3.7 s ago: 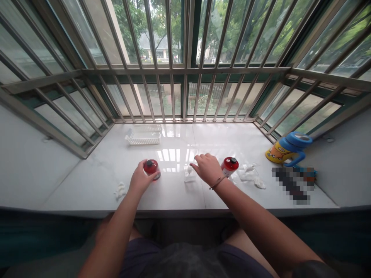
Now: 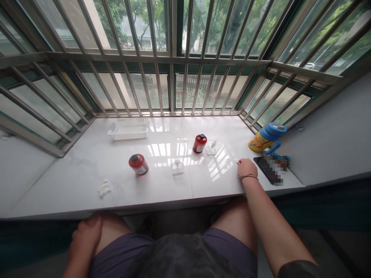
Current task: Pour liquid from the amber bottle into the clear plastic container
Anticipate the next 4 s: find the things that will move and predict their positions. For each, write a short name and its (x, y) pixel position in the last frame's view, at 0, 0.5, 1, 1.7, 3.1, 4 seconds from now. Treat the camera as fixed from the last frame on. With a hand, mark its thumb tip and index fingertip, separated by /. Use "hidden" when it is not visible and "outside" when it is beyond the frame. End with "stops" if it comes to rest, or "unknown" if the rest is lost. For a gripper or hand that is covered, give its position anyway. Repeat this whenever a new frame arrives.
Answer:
small white tissue wad: (238, 162) (192, 172) (227, 168) (244, 172) (205, 184) (193, 165)
right hand: (238, 161)/(237, 164) (195, 172)/(194, 175) (228, 169)/(226, 172) (244, 171)/(242, 172) (207, 187)/(205, 187) (198, 169)/(195, 167)

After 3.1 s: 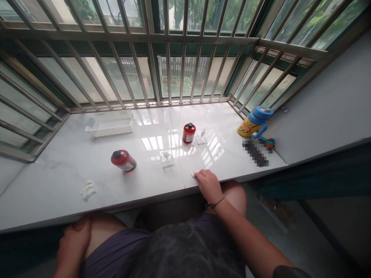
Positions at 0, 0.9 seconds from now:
small white tissue wad: (194, 175) (184, 156)
right hand: (198, 177)/(196, 176) (188, 160)/(185, 158)

